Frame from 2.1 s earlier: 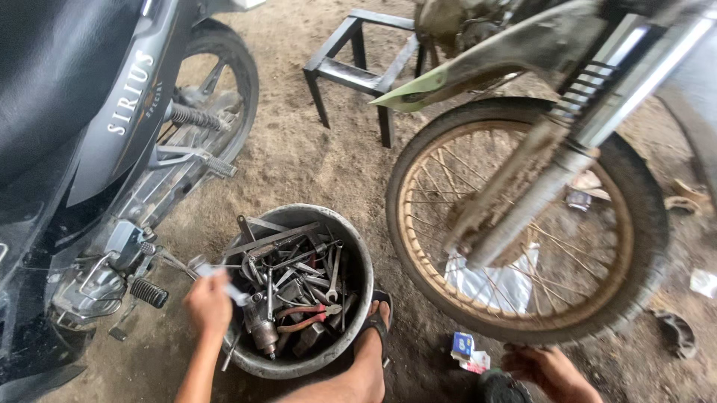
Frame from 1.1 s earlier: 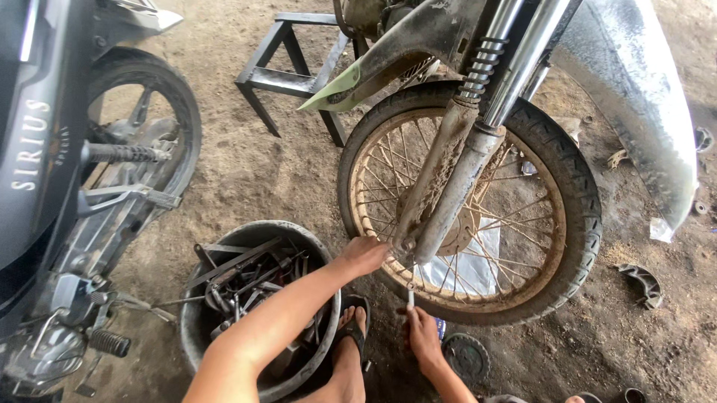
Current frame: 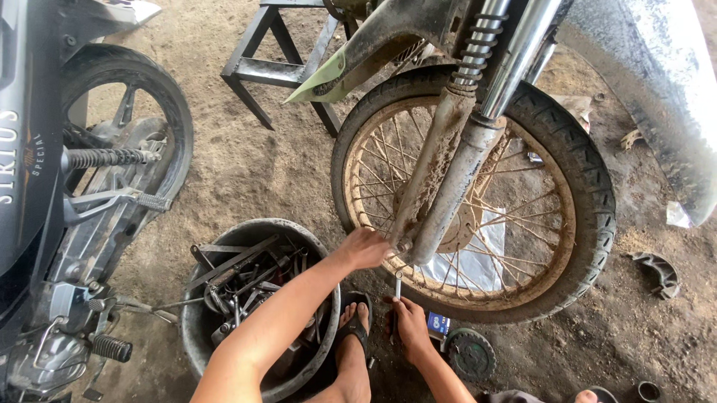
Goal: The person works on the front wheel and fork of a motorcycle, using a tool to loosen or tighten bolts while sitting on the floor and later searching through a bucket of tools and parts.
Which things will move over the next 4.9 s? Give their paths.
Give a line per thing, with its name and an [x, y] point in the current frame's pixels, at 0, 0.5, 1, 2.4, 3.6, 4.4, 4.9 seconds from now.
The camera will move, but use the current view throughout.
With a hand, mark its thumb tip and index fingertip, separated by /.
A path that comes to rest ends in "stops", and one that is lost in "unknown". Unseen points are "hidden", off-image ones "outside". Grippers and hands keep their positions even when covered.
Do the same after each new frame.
silver open-end wrench: [397, 301] [393, 303] [393, 303] [389, 303] [375, 269] [397, 284] [396, 284]
left hand: [376, 251]/[380, 254] [396, 252]/[378, 257] [387, 262]/[391, 262] [374, 245]/[385, 244] [361, 218]/[348, 232] [370, 234]/[348, 237] [368, 235]/[358, 243]
right hand: [395, 297]/[381, 302] [390, 298]/[379, 304] [391, 294]/[380, 302] [388, 294]/[378, 308] [380, 260]/[368, 270] [396, 275]/[393, 288] [398, 273]/[393, 286]

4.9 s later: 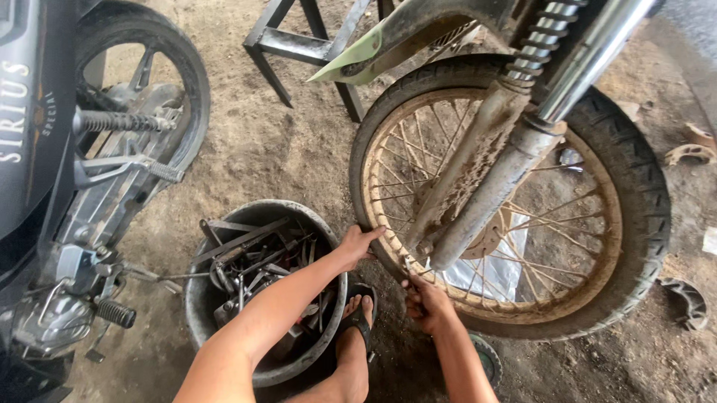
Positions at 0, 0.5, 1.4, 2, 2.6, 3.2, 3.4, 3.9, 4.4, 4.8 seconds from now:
silver open-end wrench: [409, 282] [409, 281] [414, 282] [408, 280] [424, 287] [426, 292] [414, 286] [426, 291] [406, 283] [400, 280]
left hand: [385, 229]/[373, 235] [394, 236]/[381, 240] [399, 243]/[374, 245] [401, 245]/[379, 250] [400, 244]/[370, 241] [395, 243]/[387, 242] [396, 241]/[383, 249] [398, 244]/[368, 239] [394, 242]/[366, 246] [398, 242]/[370, 238]
right hand: [412, 271]/[406, 284] [409, 275]/[394, 287] [411, 281]/[398, 297] [408, 276]/[390, 281] [426, 288]/[411, 303] [430, 289]/[423, 309] [415, 287]/[401, 299] [427, 290]/[423, 309] [400, 277]/[395, 288] [399, 279]/[382, 288]

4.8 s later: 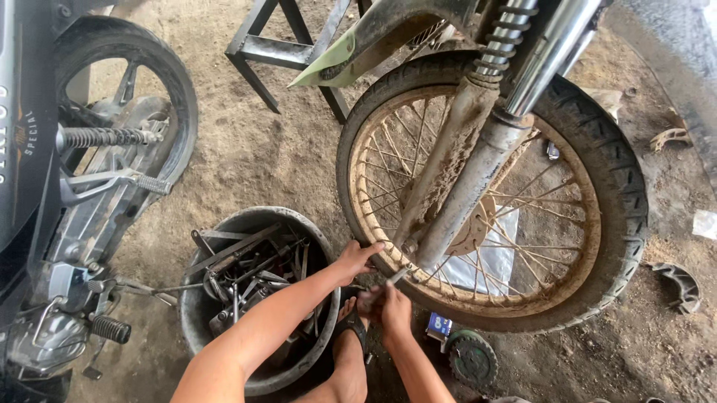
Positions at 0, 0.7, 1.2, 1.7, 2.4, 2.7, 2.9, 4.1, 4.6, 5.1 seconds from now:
silver open-end wrench: [389, 282] [405, 280] [383, 271] [391, 282] [392, 279] [415, 288] [396, 283] [392, 283] [401, 286] [403, 286]
left hand: [385, 244]/[358, 241] [376, 234]/[360, 237] [386, 242]/[370, 250] [391, 244]/[383, 254] [388, 242]/[369, 245] [386, 242]/[366, 250] [388, 241]/[377, 249] [389, 244]/[359, 241] [388, 244]/[360, 242] [385, 242]/[366, 242]
right hand: [388, 281]/[372, 290] [409, 283]/[397, 297] [382, 268]/[364, 272] [388, 278]/[375, 285] [389, 275]/[373, 287] [414, 286]/[407, 303] [396, 283]/[379, 293] [388, 279]/[372, 290] [401, 284]/[384, 298] [403, 287]/[392, 307]

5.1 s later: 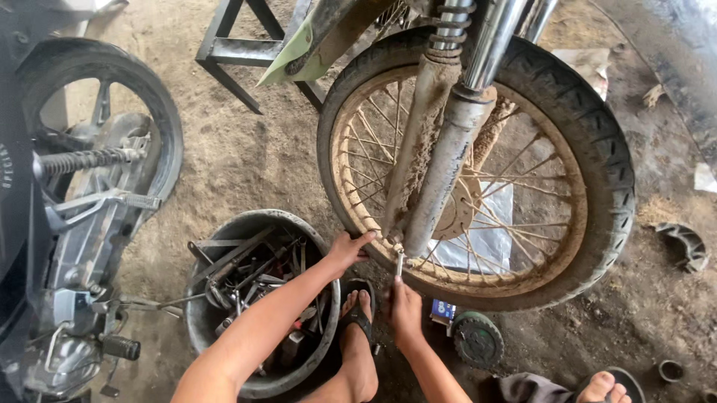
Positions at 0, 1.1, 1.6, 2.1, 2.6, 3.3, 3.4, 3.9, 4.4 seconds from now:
silver open-end wrench: [398, 276] [404, 274] [411, 272] [377, 270] [390, 274] [388, 273] [411, 277] [392, 270] [383, 270]
left hand: [375, 234]/[359, 235] [379, 234]/[358, 235] [376, 231]/[368, 242] [376, 230]/[359, 234] [379, 235]/[373, 240] [377, 233]/[352, 231] [376, 234]/[351, 230] [368, 222]/[360, 230] [371, 227]/[341, 225]
right hand: [398, 277]/[389, 298] [405, 272]/[392, 289] [415, 271]/[410, 291] [376, 267]/[359, 276] [393, 272]/[374, 284] [383, 271]/[373, 284] [410, 276]/[408, 296] [391, 270]/[380, 292] [381, 270]/[363, 280]

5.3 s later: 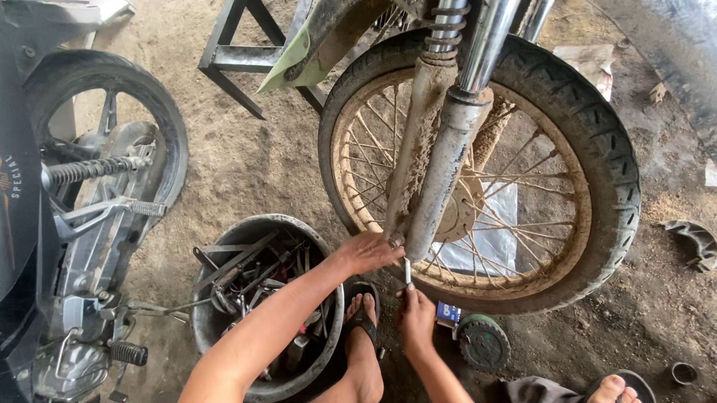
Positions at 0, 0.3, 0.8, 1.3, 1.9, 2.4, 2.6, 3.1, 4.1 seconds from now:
silver open-end wrench: [408, 281] [411, 279] [388, 280] [409, 283] [407, 284] [393, 280] [387, 278] [434, 288] [408, 276]
left hand: [380, 255]/[386, 257] [367, 245]/[404, 248] [390, 266]/[388, 262] [384, 252]/[403, 259] [379, 248]/[411, 258] [381, 252]/[408, 257] [407, 262]/[388, 261] [402, 257]/[425, 257] [392, 267]/[424, 254]
right hand: [411, 286]/[398, 297] [413, 278]/[405, 297] [379, 276]/[367, 282] [409, 284]/[392, 294] [405, 284]/[393, 295] [384, 280]/[376, 284] [381, 276]/[374, 281] [432, 288]/[428, 307] [409, 281]/[392, 284]

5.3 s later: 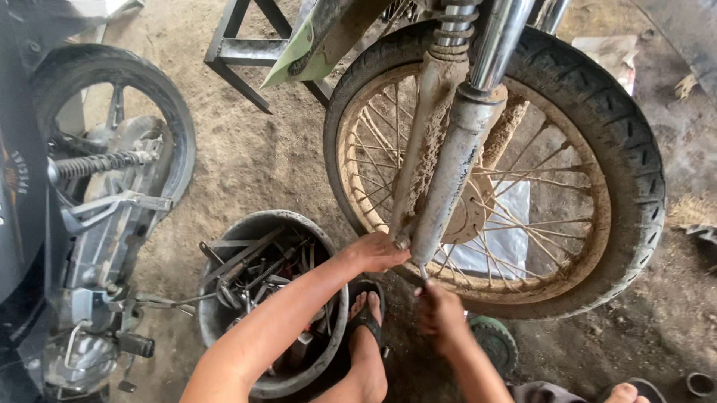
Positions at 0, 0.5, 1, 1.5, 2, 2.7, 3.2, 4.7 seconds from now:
silver open-end wrench: [426, 281] [411, 280] [389, 276] [386, 275] [420, 278] [395, 279] [399, 277] [412, 282]
left hand: [396, 257]/[395, 256] [401, 260]/[401, 256] [420, 258]/[395, 259] [395, 259]/[412, 255] [393, 257]/[412, 254] [397, 253]/[408, 255] [425, 260]/[395, 266] [418, 253]/[389, 257]
right hand: [430, 279]/[419, 291] [405, 278]/[400, 291] [390, 275]/[379, 275] [386, 267]/[378, 273] [416, 281]/[405, 288] [392, 276]/[381, 284] [402, 279]/[391, 283] [405, 280]/[395, 291]

